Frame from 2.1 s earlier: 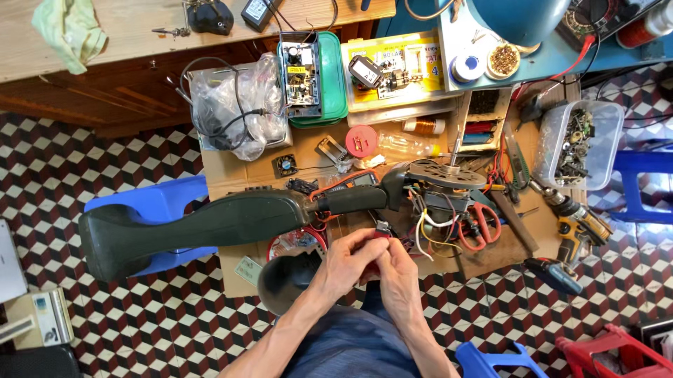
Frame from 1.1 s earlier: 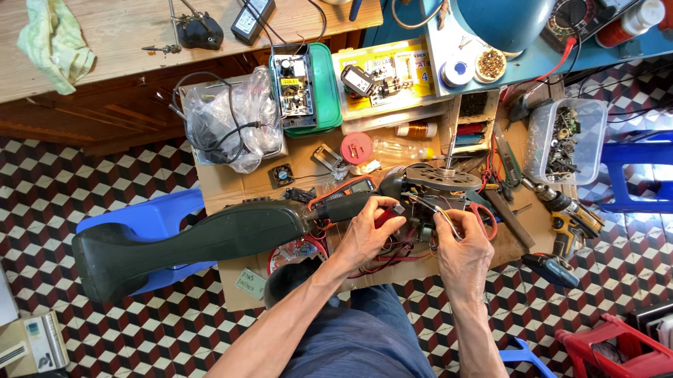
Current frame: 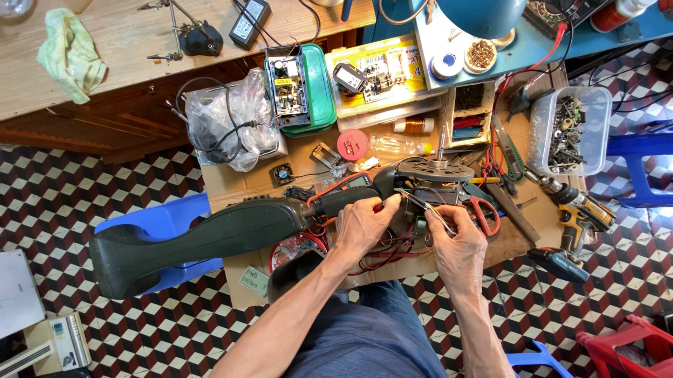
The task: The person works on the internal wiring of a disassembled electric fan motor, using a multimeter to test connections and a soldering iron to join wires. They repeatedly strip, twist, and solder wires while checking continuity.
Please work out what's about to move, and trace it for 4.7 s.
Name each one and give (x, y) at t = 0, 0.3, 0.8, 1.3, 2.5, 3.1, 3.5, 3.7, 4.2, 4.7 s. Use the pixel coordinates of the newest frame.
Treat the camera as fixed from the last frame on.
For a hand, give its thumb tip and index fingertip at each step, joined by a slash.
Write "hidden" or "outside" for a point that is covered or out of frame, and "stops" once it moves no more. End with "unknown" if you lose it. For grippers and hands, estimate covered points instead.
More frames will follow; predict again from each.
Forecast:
red lighter: (379, 208) (383, 210) (393, 202) (394, 206) (392, 206) (388, 203) (378, 204) (381, 208) (383, 207) (375, 209)
bunch of white and yellow motor wires: (429, 209) (430, 210) (426, 209) (426, 211) (417, 207) (418, 205) (414, 204) (411, 203) (410, 205) (407, 201)
left hand: (396, 197)/(382, 218) (393, 213)/(381, 217) (405, 207)/(392, 209) (405, 210)/(393, 212) (401, 212)/(388, 211) (397, 210)/(384, 208) (398, 208)/(383, 214) (403, 211)/(396, 218) (404, 208)/(398, 216) (395, 208)/(375, 202)
right hand: (429, 214)/(433, 213) (429, 215)/(433, 213) (428, 216)/(431, 214) (426, 217)/(431, 213) (429, 214)/(428, 211) (429, 210)/(428, 205) (423, 216)/(430, 207) (421, 212)/(426, 207) (420, 207)/(421, 209) (413, 212)/(418, 210)

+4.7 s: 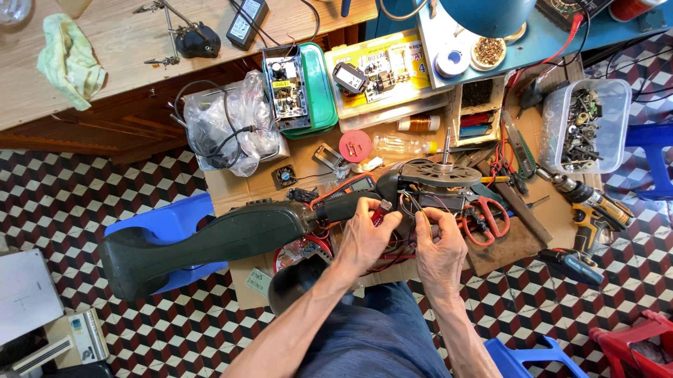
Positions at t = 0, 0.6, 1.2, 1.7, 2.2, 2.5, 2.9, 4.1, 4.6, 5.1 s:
red lighter: (380, 214) (384, 203) (393, 199) (391, 199) (395, 202) (396, 206) (399, 212) (397, 214) (396, 200) (392, 200)
bunch of white and yellow motor wires: (412, 205) (416, 209) (416, 210) (415, 209) (415, 210) (416, 211) (416, 216) (423, 227) (423, 230) (420, 215)
left hand: (400, 213)/(379, 206) (394, 209)/(380, 197) (396, 209)/(379, 187) (398, 206)/(382, 188) (398, 213)/(384, 194) (397, 219)/(383, 197) (401, 223)/(387, 201) (401, 224)/(384, 202) (396, 214)/(382, 191) (391, 209)/(376, 189)
right hand: (419, 217)/(423, 215) (418, 219)/(423, 215) (418, 220)/(422, 217) (417, 221)/(422, 218) (418, 222)/(423, 218) (417, 222)/(423, 218) (417, 228)/(425, 219) (413, 242)/(437, 229) (412, 245)/(426, 239) (426, 222)/(428, 222)

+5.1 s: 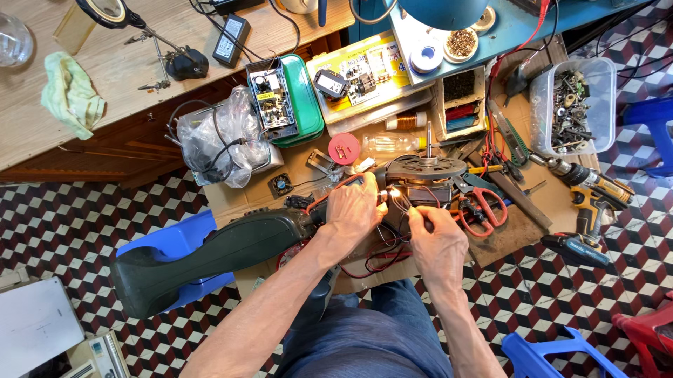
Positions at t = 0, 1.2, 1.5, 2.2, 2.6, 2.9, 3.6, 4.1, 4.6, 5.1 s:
red lighter: (382, 195) (395, 205) (382, 205) (432, 212) (446, 192) (425, 192) (413, 208) (427, 208) (412, 207) (402, 206)
bunch of white and yellow motor wires: (406, 205) (409, 208) (416, 214) (402, 202) (404, 203) (394, 205) (401, 212) (398, 206) (399, 209) (393, 208)
left hand: (382, 204)/(366, 186) (396, 213)/(379, 193) (393, 215)/(376, 200) (425, 229)/(420, 207) (403, 202)/(368, 197) (401, 204)/(394, 200) (396, 207)/(398, 206) (405, 207)/(398, 204) (398, 213)/(393, 208) (393, 215)/(389, 210)
right hand: (413, 212)/(416, 212) (422, 204)/(423, 207) (438, 212)/(443, 200) (443, 227)/(434, 206) (451, 200)/(440, 188) (420, 199)/(419, 194) (416, 199)/(414, 205) (414, 213)/(416, 208) (414, 196)/(414, 208) (406, 192)/(417, 199)

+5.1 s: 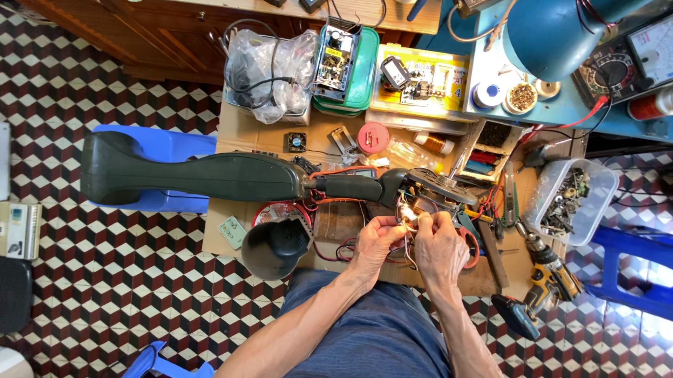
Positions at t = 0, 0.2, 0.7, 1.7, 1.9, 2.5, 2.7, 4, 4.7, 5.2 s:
red lighter: (414, 225) (413, 222) (413, 224) (434, 227) (454, 231) (425, 245) (426, 245) (445, 240) hidden hidden
bunch of white and yellow motor wires: (405, 223) (404, 222) (408, 221) (413, 229) (413, 228) (410, 224) (409, 225) (419, 223) (416, 217) (413, 220)
left hand: (402, 228)/(398, 222) (402, 228)/(398, 221) (404, 229)/(399, 217) (408, 228)/(405, 214) (406, 228)/(406, 216) (408, 220)/(411, 221) (409, 221)/(411, 221) (412, 226)/(420, 221) (417, 224)/(415, 220) (415, 228)/(410, 223)
right hand: (426, 214)/(430, 225) (425, 216)/(431, 222) (424, 218)/(426, 228) (450, 225)/(441, 232) (447, 233)/(444, 236) (412, 238)/(417, 243) (412, 239)/(415, 242) (431, 232)/(431, 232) (430, 200)/(433, 231) (424, 210)/(430, 228)

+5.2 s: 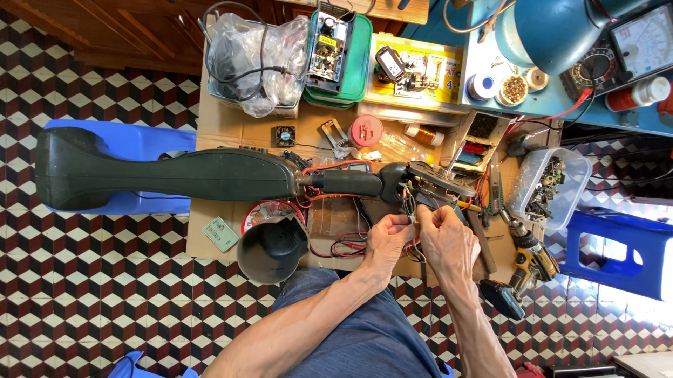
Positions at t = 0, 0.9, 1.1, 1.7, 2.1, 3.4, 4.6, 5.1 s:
red lighter: hidden (483, 284) (467, 300) (497, 215) hidden hidden hidden (504, 212)
pale green paper note: (221, 234) (221, 234) (221, 234) (221, 234) (221, 234) (187, 246) (184, 295) (229, 205)
bunch of white and yellow motor wires: (410, 215) (422, 222) (430, 223) (429, 229) stops
left hand: (417, 226)/(410, 220) (417, 215)/(419, 213) (416, 207)/(426, 209) (353, 209)/(355, 197) (275, 243)/(309, 245) (187, 252)/(190, 246) (175, 301)/(180, 292) (222, 222)/(220, 223)
right hand: (427, 208)/(431, 225) (513, 273)/(489, 275) (494, 292)/(471, 293) (511, 238)/(532, 226) (494, 215)/(498, 206) (358, 280)/(363, 258) (322, 303)/(321, 286) (367, 310)/(374, 298)

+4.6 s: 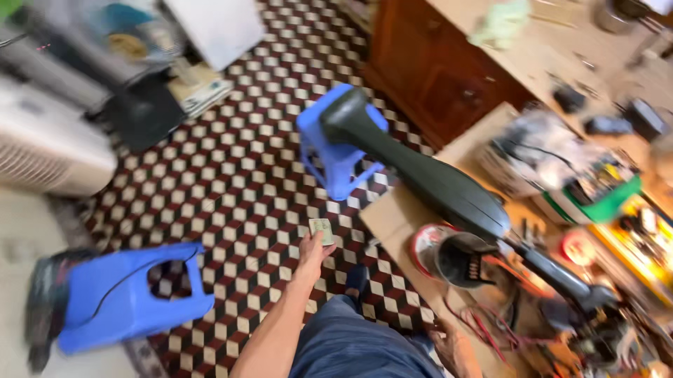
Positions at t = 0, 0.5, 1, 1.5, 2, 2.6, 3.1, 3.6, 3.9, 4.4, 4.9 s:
pale green paper note: (321, 231) (392, 199) (409, 207) (432, 219) stops
bunch of white and yellow motor wires: (635, 333) (635, 333) (635, 333) (635, 333) (637, 341) (631, 332) (621, 330) (638, 336) (650, 344) (651, 342) (658, 342)
dark red cable: (492, 328) (492, 328) (492, 328) (492, 328) (519, 335) (483, 316) (477, 313) (486, 321) (508, 329) stops
left hand: (322, 228)/(325, 226) (385, 205)/(378, 205) (463, 207)/(464, 197) (584, 340)/(589, 323) (608, 355)/(604, 347) (604, 333)/(596, 335) (594, 327)/(588, 328) (609, 352)/(602, 348) (619, 356)/(606, 355) (624, 339)/(619, 339) (633, 340)/(625, 345)
right hand: (430, 327)/(433, 314) (457, 371)/(463, 367) outside outside outside/(634, 374) outside/(561, 358) (572, 360)/(565, 352) (589, 368)/(571, 354) (609, 374)/(632, 376) (616, 376)/(624, 374) outside

